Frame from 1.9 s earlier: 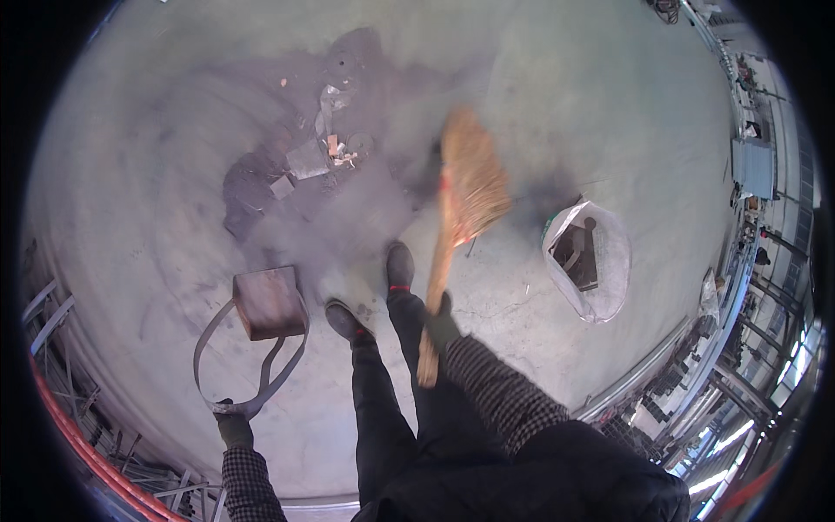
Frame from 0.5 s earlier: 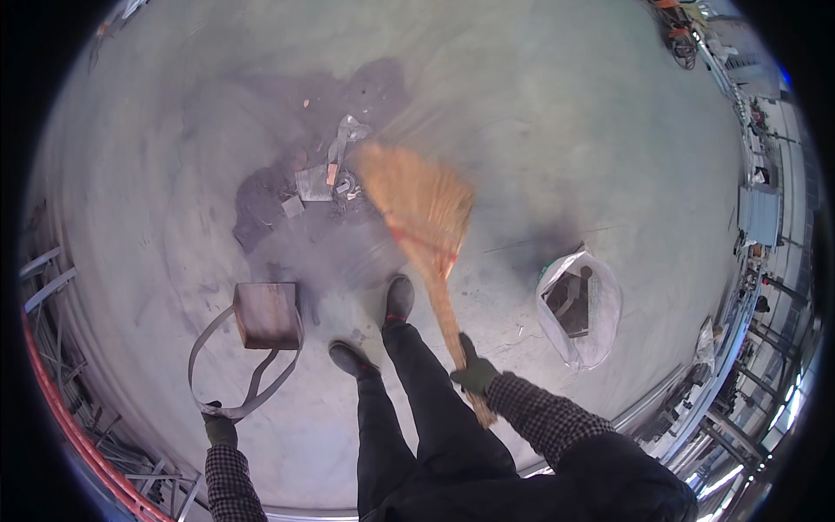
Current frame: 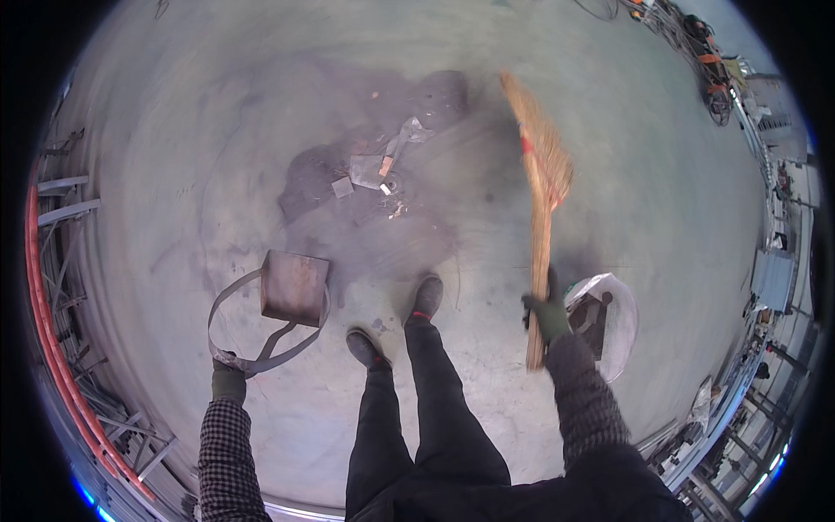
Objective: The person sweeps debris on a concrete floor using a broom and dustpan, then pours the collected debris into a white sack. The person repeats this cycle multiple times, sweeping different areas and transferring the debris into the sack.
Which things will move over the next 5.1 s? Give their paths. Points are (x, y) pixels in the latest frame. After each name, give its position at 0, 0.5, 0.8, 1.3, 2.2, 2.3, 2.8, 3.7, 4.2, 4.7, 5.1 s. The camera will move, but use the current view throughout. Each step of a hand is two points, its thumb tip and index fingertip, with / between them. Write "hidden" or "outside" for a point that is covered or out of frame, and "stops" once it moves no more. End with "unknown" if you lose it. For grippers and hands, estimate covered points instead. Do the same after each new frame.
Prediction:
straw broom: (543, 180) (463, 141) (431, 214) (521, 106) (422, 210) (414, 192) (353, 63) (290, 75) (351, 187) (333, 194) (233, 212)
metal dustpan with loop handle: (294, 291) (293, 286) (292, 288) (293, 286) (292, 283) (290, 283) (283, 280) (271, 284) (256, 298) (253, 310) (244, 324)
pile of dust and metal scraps: (369, 170) (363, 169) (330, 196) (341, 201) (319, 201) (318, 203) (318, 203) (318, 203) (308, 235) (293, 238) (293, 238)
left hand: (237, 363)/(222, 349) (237, 374)/(226, 361) (237, 371)/(228, 358) (235, 371)/(226, 358) (241, 380)/(234, 369) (243, 379)/(234, 369) (246, 377)/(235, 367) (248, 366)/(237, 362) (253, 355)/(246, 353) (248, 359)/(241, 353) (227, 410)/(217, 404)
right hand: (523, 301)/(549, 269) (482, 255)/(497, 215) (497, 345)/(501, 297) (525, 231)/(547, 202) (518, 340)/(519, 294) (511, 329)/(513, 277) (394, 138)/(402, 110) (356, 154)/(361, 120) (462, 275)/(460, 235) (394, 372)/(400, 349) (291, 310)/(300, 311)

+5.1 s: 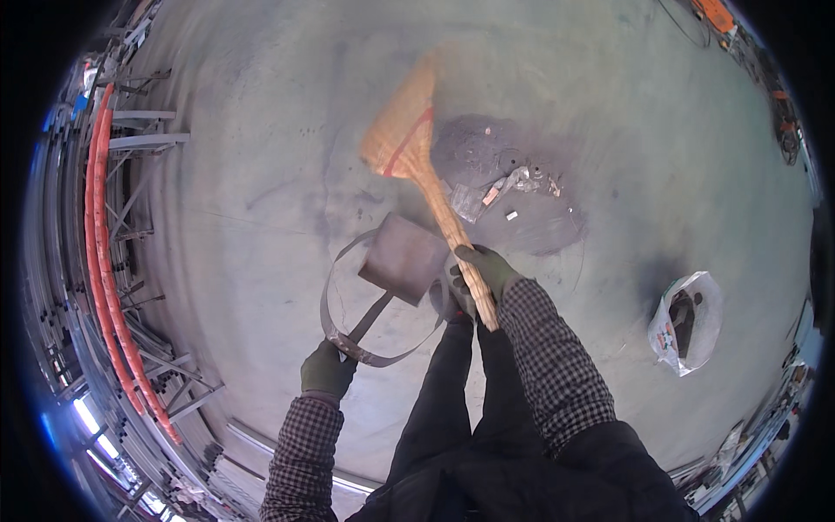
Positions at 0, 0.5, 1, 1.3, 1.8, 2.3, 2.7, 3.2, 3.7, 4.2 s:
straw broom: (411, 146) (502, 214) (472, 257) (522, 240) (581, 232) (627, 255) (577, 227) (580, 215) (582, 216) (595, 211)
metal dustpan with loop handle: (402, 261) (380, 279) (374, 290) (372, 293) (404, 244) (406, 176) (405, 142) (417, 131) (445, 129) (512, 151)
pile of dust and metal scraps: (502, 183) (543, 191) (555, 192) (555, 192) (529, 160) (529, 177) (529, 177) (529, 177) (529, 177) (552, 184)
left hand: (356, 354)/(342, 347) (328, 363)/(320, 356) (310, 378)/(307, 368) (315, 376)/(309, 364) (334, 291)/(326, 282) (339, 181)/(339, 174) (381, 112)/(376, 106) (415, 112)/(412, 106) (473, 117)/(467, 105) (533, 131)/(528, 122)
right hand: (462, 253)/(461, 259) (559, 318)/(560, 318) (577, 347)/(577, 340) (612, 308)/(615, 303) (630, 382)/(630, 371) (572, 370)/(585, 368) (510, 343)/(524, 344) (487, 297)/(513, 303) (481, 280)/(506, 290) (484, 274)/(507, 286)

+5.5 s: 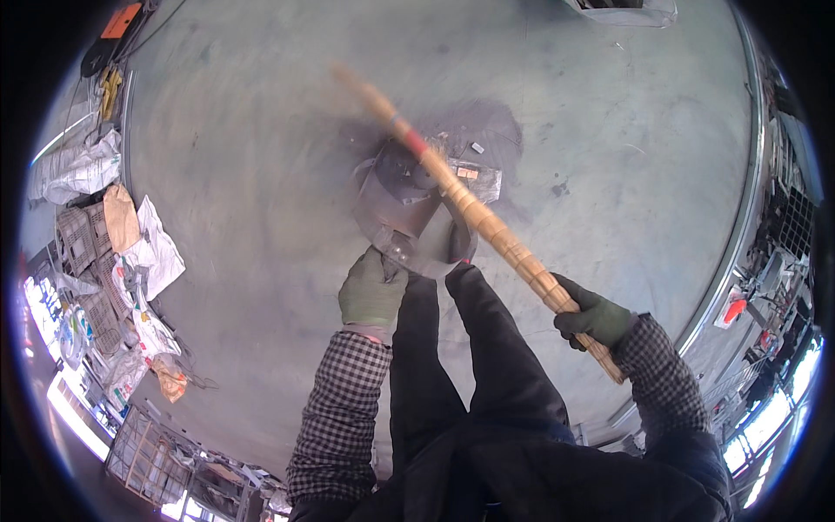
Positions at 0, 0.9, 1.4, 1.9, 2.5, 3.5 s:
straw broom: (437, 170) (306, 210) (329, 212) (336, 207) (335, 206) (236, 267)
pile of dust and metal scraps: (459, 167) (436, 166) stops
left hand: (402, 269)/(380, 246) (361, 318)/(356, 312) (373, 304)/(368, 302) (376, 300)/(373, 299) (382, 302)/(379, 301) (339, 381)/(335, 371)
right hand: (562, 327)/(549, 282) (417, 249)/(430, 247) (414, 202)/(450, 182) (420, 198)/(449, 181) (431, 206)/(434, 198) (325, 288)/(322, 284)

